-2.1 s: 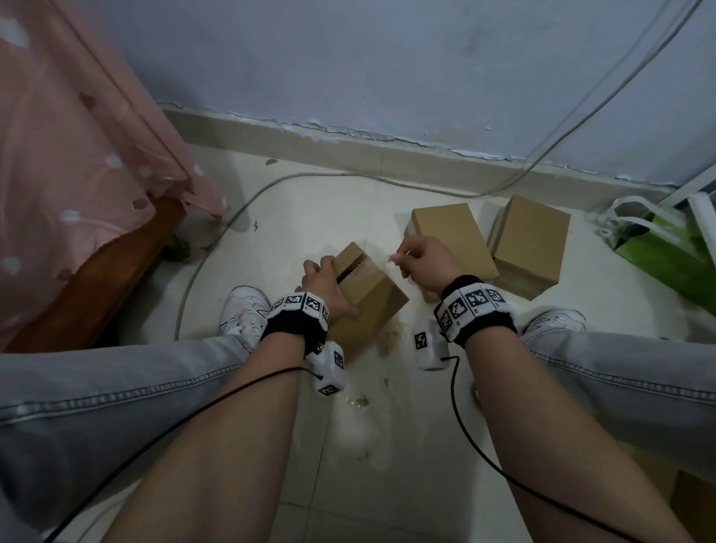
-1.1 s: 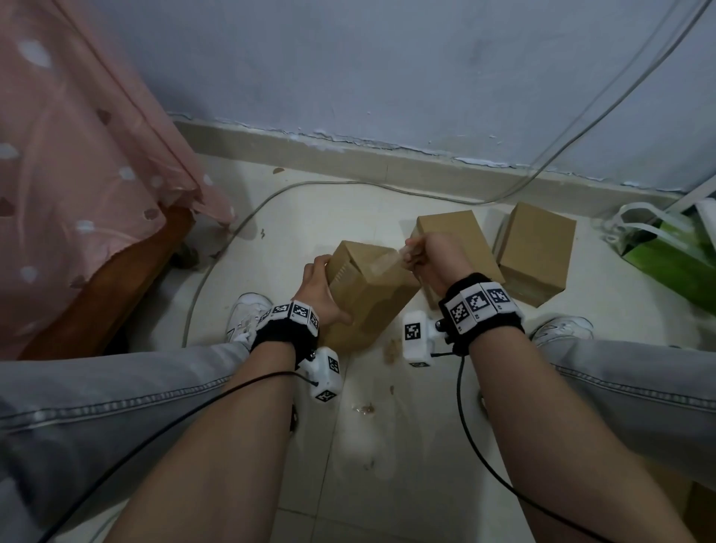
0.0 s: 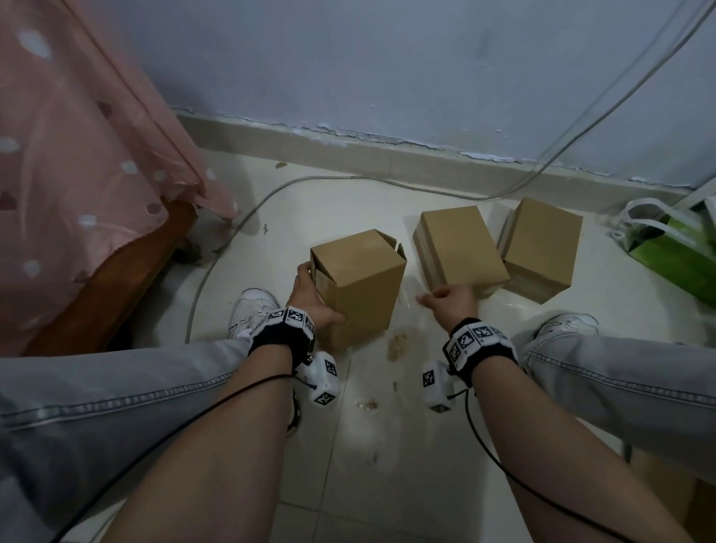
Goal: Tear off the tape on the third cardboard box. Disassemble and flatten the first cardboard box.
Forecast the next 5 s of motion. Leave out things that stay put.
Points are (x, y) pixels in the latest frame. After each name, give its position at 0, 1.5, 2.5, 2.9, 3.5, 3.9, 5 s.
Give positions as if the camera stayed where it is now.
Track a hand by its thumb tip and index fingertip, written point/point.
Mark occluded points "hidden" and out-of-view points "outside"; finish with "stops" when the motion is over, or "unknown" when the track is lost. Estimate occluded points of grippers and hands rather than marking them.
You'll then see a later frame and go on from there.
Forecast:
brown cardboard box: (359, 286) (356, 279) (357, 279) (363, 277) (368, 280) (368, 237) (384, 311)
clear tape strip: (421, 298) (394, 342) (397, 337) (396, 333) hidden hidden hidden
left hand: (347, 318)/(313, 264) (349, 313)/(311, 267) (349, 312)/(311, 265) (355, 312)/(317, 260) (364, 303)/(322, 255) (378, 215)/(299, 208) (348, 274)/(350, 291)
right hand: (416, 295)/(424, 301) (400, 340)/(400, 348) (412, 332)/(403, 330) (409, 328)/(402, 327) (418, 302)/(408, 313) (376, 193)/(396, 227) (414, 270)/(413, 271)

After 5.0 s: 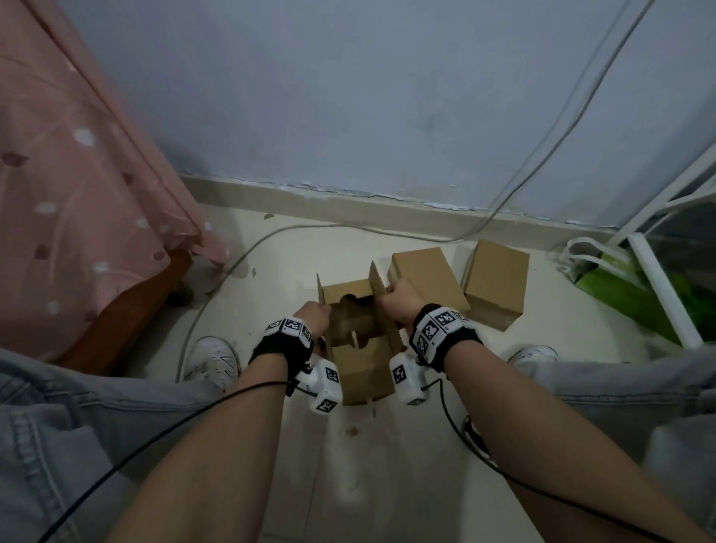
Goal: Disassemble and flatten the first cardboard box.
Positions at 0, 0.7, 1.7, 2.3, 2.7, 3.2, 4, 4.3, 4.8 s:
brown cardboard box: (358, 338) (357, 325) (355, 313) (343, 296) (354, 319) (344, 314) (344, 317) (344, 315) (348, 312)
left hand: (326, 307)/(329, 322) (334, 322)/(315, 317) (324, 297)/(308, 313) (313, 281)/(310, 300) (313, 284)/(313, 311) (327, 277)/(315, 312) (312, 321)/(302, 321) (304, 309)/(297, 311) (297, 293)/(289, 308)
right hand: (382, 301)/(382, 303) (361, 287)/(355, 292) (410, 296)/(409, 309) (391, 267)/(392, 279) (375, 291)/(400, 284) (363, 301)/(374, 294) (362, 284)/(388, 271) (368, 319)/(391, 304) (402, 291)/(396, 295)

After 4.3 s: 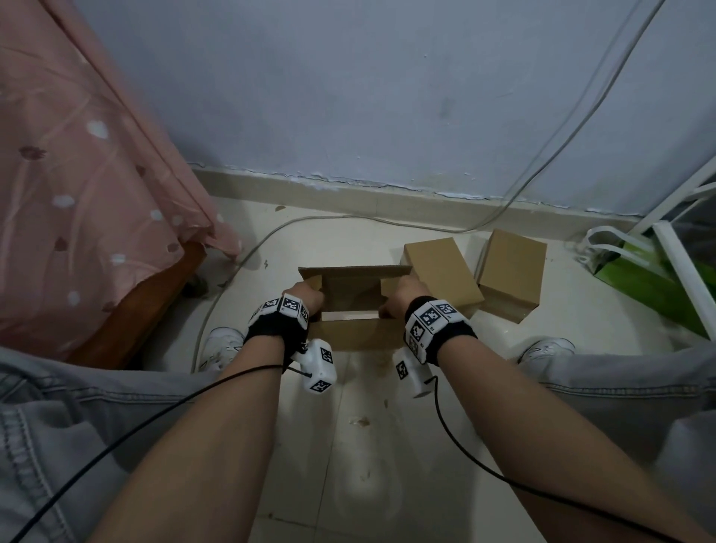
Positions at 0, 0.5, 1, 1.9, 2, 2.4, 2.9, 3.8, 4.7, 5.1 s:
brown cardboard box: (355, 306) (359, 303) (369, 298) (375, 266) (362, 260) (339, 290) (348, 284) (342, 274) (352, 264) (344, 264)
left hand: (314, 300)/(308, 302) (308, 284)/(300, 299) (340, 329)/(322, 272) (332, 293)/(359, 268) (321, 295)/(352, 265) (308, 296)/(266, 259) (322, 285)/(316, 271) (313, 288)/(307, 288) (311, 299)/(315, 303) unknown
right hand: (379, 310)/(403, 295) (414, 282)/(408, 286) (426, 257)/(424, 267) (370, 249)/(359, 269) (372, 272)/(365, 265) (378, 307)/(380, 299) (409, 268)/(394, 271) (373, 283)/(415, 273) (378, 277)/(384, 282) unknown

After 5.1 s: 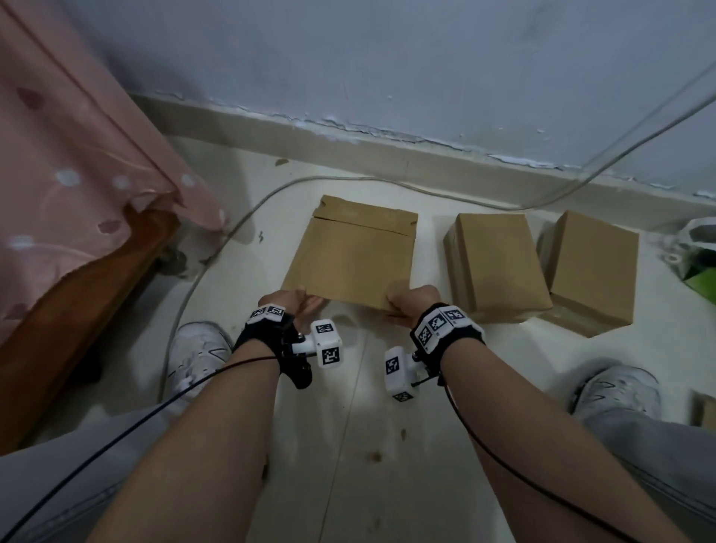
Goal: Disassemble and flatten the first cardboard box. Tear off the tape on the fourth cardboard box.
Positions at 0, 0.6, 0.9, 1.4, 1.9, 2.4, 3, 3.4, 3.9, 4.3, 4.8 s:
brown cardboard box: (360, 252) (341, 249) stops
brown cardboard box: (497, 266) (503, 264) (555, 251) (533, 257) (504, 258) (468, 267) (478, 235) (476, 243) (467, 249) (419, 289) (337, 398)
brown cardboard box: (590, 272) (590, 272) (645, 252) (641, 251) (641, 251) (641, 251) (651, 242) (639, 239) (534, 266) (520, 294) (512, 303)

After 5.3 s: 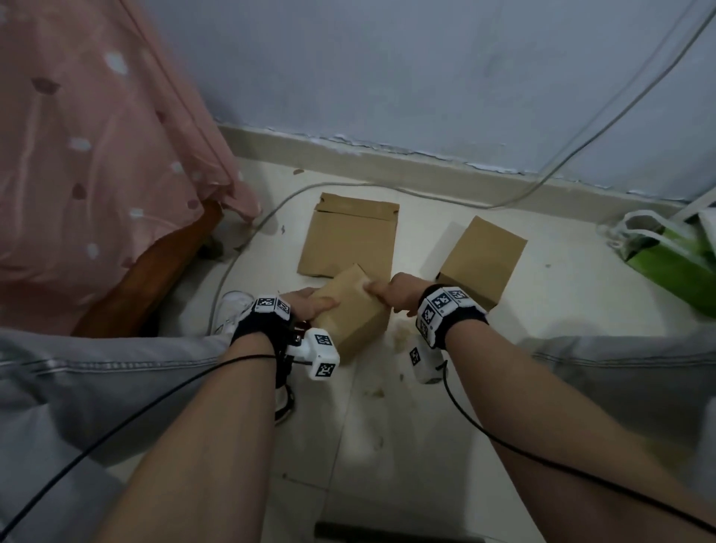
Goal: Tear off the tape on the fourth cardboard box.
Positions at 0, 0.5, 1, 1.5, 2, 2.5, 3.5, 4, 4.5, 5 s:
left hand: (342, 294)/(322, 295) (335, 292)/(307, 294) (339, 295)/(310, 305) stops
right hand: (365, 280)/(387, 299) (360, 290)/(370, 268) (361, 285)/(367, 282) (362, 284)/(368, 274) (360, 295)/(368, 273) (358, 298)/(370, 274) (363, 290)/(370, 270) (372, 287)/(369, 276) (368, 285)/(376, 289) (381, 291)/(376, 287)

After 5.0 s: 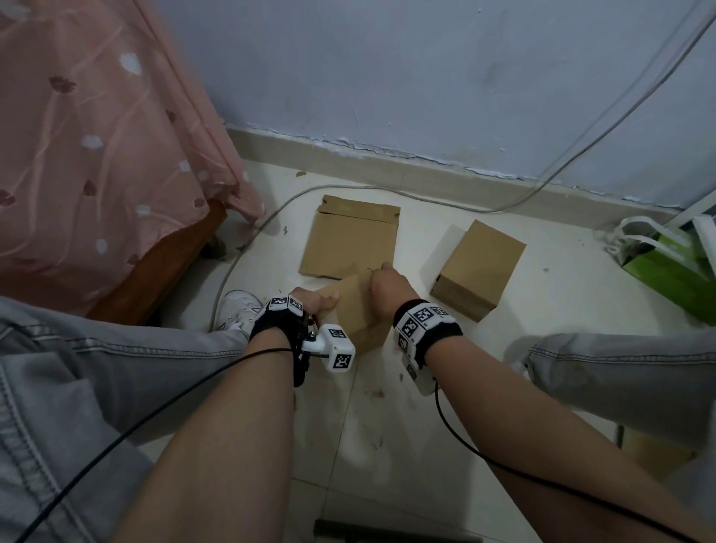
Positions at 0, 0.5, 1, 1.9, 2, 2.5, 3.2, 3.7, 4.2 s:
brown cardboard box: (355, 309) (354, 307) (358, 308) (376, 311) (370, 321) (373, 321) (361, 314) (354, 319) (362, 313)
clear tape strip: hidden hidden (384, 291) (378, 284) (373, 300) (374, 279) (416, 285) (392, 280) (386, 275)
left hand: (340, 294)/(312, 309) (341, 295)/(317, 311) (339, 293)/(319, 314) (351, 253)/(332, 257) (377, 264)/(351, 244) (367, 276)/(342, 267) (330, 288)/(321, 297) (339, 309)/(304, 297) (361, 346)/(366, 276)
right hand: (383, 291)/(378, 287) (364, 291)/(384, 292) (389, 283)/(395, 298) (387, 272)/(381, 278) (387, 272)/(380, 278) (381, 269)/(375, 281) (448, 276)/(452, 276) (405, 264)/(395, 261) (400, 264)/(389, 258)

